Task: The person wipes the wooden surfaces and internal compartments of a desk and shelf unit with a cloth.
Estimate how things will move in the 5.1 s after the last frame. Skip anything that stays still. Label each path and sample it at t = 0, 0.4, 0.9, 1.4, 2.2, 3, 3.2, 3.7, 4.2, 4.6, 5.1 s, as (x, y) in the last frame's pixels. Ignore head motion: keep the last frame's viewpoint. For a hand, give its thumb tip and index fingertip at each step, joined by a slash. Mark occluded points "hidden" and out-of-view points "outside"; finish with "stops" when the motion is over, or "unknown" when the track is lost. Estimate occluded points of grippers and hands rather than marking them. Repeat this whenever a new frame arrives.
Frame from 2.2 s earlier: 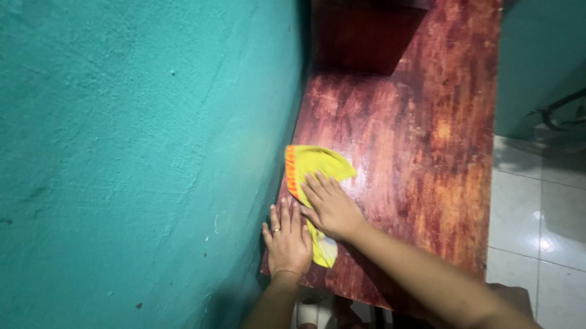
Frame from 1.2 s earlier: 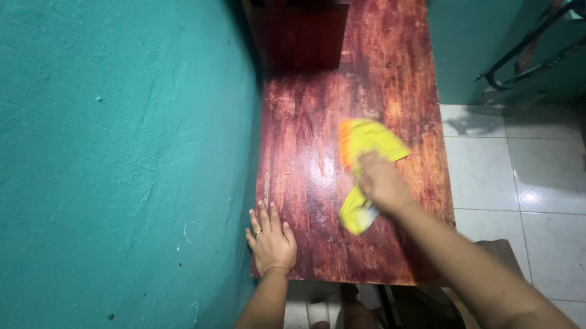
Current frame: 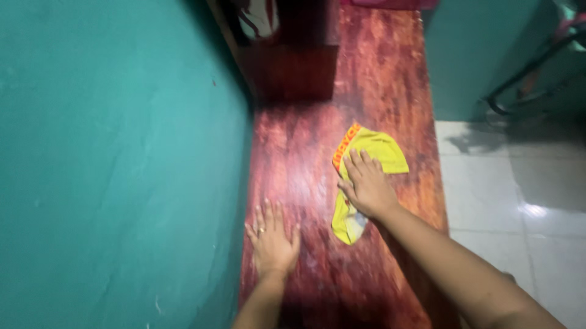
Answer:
yellow cloth with orange band: (363, 164) (347, 108) (336, 174) (363, 174) (397, 136) (328, 58) (328, 48) (375, 54) (372, 65) (355, 121) (367, 87)
left hand: (297, 226)/(276, 203) (297, 224)/(276, 202) (295, 229)/(274, 204) (294, 228)/(274, 205) (315, 132)/(292, 108) (313, 129)/(300, 108) stops
right hand: (340, 182)/(348, 157) (321, 120)/(331, 98) (320, 200)/(318, 175) (345, 194)/(348, 169) (376, 165)/(378, 132) (306, 83)/(306, 62) (298, 71)/(300, 55) (360, 68)/(357, 57) (356, 81)/(354, 68) (344, 142)/(336, 125) (353, 103)/(350, 87)

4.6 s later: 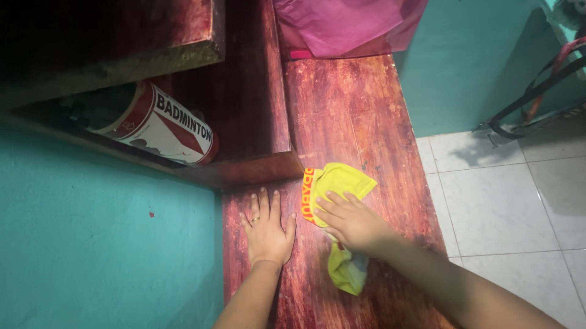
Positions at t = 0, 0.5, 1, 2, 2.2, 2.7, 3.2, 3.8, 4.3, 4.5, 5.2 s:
yellow cloth with orange band: (339, 203) (346, 157) (397, 188) (262, 98) (268, 124) (271, 79) (271, 87) (288, 85) (290, 95) (288, 88) (262, 166)
left hand: (293, 217)/(275, 192) (294, 217)/(275, 192) (298, 217)/(274, 193) (298, 214)/(275, 190) (300, 213)/(276, 190) (300, 216)/(277, 191) (301, 215)/(278, 190) (303, 216)/(280, 191) (299, 216)/(277, 190) (301, 218)/(279, 192) (287, 263)/(266, 238)
right hand: (330, 231)/(317, 211) (333, 179)/(327, 159) (391, 180)/(390, 184) (257, 126)/(250, 110) (265, 165)/(253, 137) (246, 82)/(249, 73) (266, 105)/(263, 94) (282, 52)/(287, 52) (287, 81)/(301, 82) (288, 73)/(297, 71) (277, 185)/(260, 180)

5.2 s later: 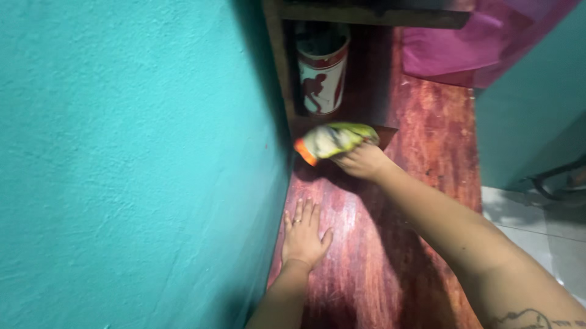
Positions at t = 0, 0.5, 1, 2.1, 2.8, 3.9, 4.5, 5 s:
yellow cloth with orange band: (335, 141) (362, 152) (309, 151) (388, 120) (378, 74) (407, 21) (398, 15) outside
left hand: (331, 230)/(317, 204) (331, 229)/(315, 203) (331, 227)/(317, 201) (333, 235)/(317, 208) (333, 233)/(317, 206) (315, 81)/(296, 22) (337, 91)/(318, 24) (341, 85)/(319, 27)
right hand: (340, 161)/(329, 152) (380, 171)/(368, 162) (323, 170)/(313, 162) (374, 146)/(369, 135) (367, 102)/(368, 91) (411, 46)/(393, 17) outside (369, 21)/(368, 24)

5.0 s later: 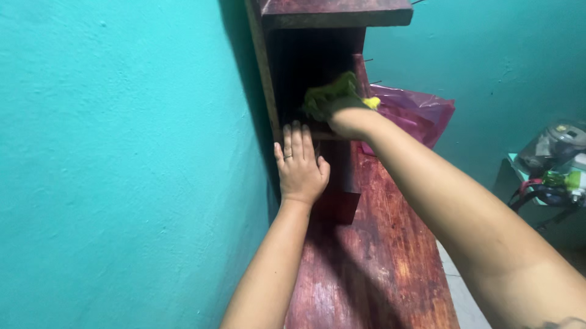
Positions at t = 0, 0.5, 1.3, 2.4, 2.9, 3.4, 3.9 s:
yellow cloth with orange band: (333, 97) (335, 97) (338, 85) (329, 105) (312, 82) (327, 104) (339, 105)
right hand: (333, 120)/(333, 121) (335, 121)/(334, 122) (336, 103)/(336, 104) (326, 128)/(324, 127) (300, 102)/(305, 88) (320, 128)/(317, 128) (337, 131)/(339, 131)

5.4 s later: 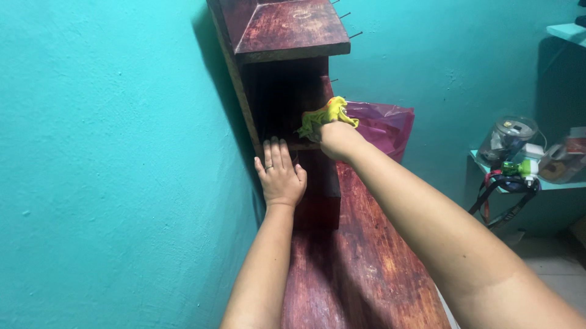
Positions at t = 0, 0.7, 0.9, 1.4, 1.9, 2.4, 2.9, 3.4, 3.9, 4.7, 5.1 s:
yellow cloth with orange band: (326, 119) (316, 104) (316, 102) (317, 118) (312, 115) (302, 99) (303, 111) (314, 134) (318, 114) (313, 84) (314, 82)
left hand: (298, 166)/(280, 140) (296, 164)/(281, 142) (295, 164)/(281, 142) (296, 166)/(281, 141) (295, 164)/(281, 142) (296, 163)/(282, 145) (298, 164)/(283, 143) (312, 157)/(281, 137) (345, 130)/(317, 144) (329, 96)/(317, 90) (333, 90)/(322, 84)
right hand: (328, 141)/(327, 142) (309, 121)/(310, 123) (306, 118)/(308, 121) (319, 140)/(319, 141) (316, 137)/(312, 137) (292, 112)/(293, 112) (305, 128)/(303, 128) (338, 120)/(335, 108) (385, 281)/(394, 259) (366, 291)/(399, 258) (365, 288)/(398, 257)

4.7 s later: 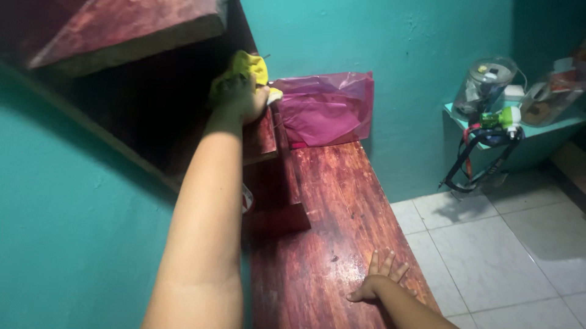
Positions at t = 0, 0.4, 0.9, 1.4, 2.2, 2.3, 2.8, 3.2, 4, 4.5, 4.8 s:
yellow cloth with orange band: (243, 78) (239, 79) (215, 100) (219, 69) (218, 134) (222, 140) (268, 163) outside (137, 58) (165, 43) (127, 62)
left hand: (265, 90)/(251, 83) (264, 87)/(251, 78) (241, 114)/(225, 112) (248, 78)/(235, 66) (231, 153)/(224, 154) (231, 156)/(225, 160) (229, 176)/(236, 165) (71, 57)/outside (130, 76)/(81, 39) (143, 75)/(74, 38) (155, 79)/(67, 49)
right hand: (346, 299)/(377, 252) (344, 296)/(376, 251) (343, 296)/(375, 253) (344, 300)/(377, 252) (347, 296)/(377, 249) (342, 286)/(370, 250) (274, 159)/(260, 133) outside (122, 56)/(135, 47) (143, 21)/(189, 30) (102, 48)/(114, 45)

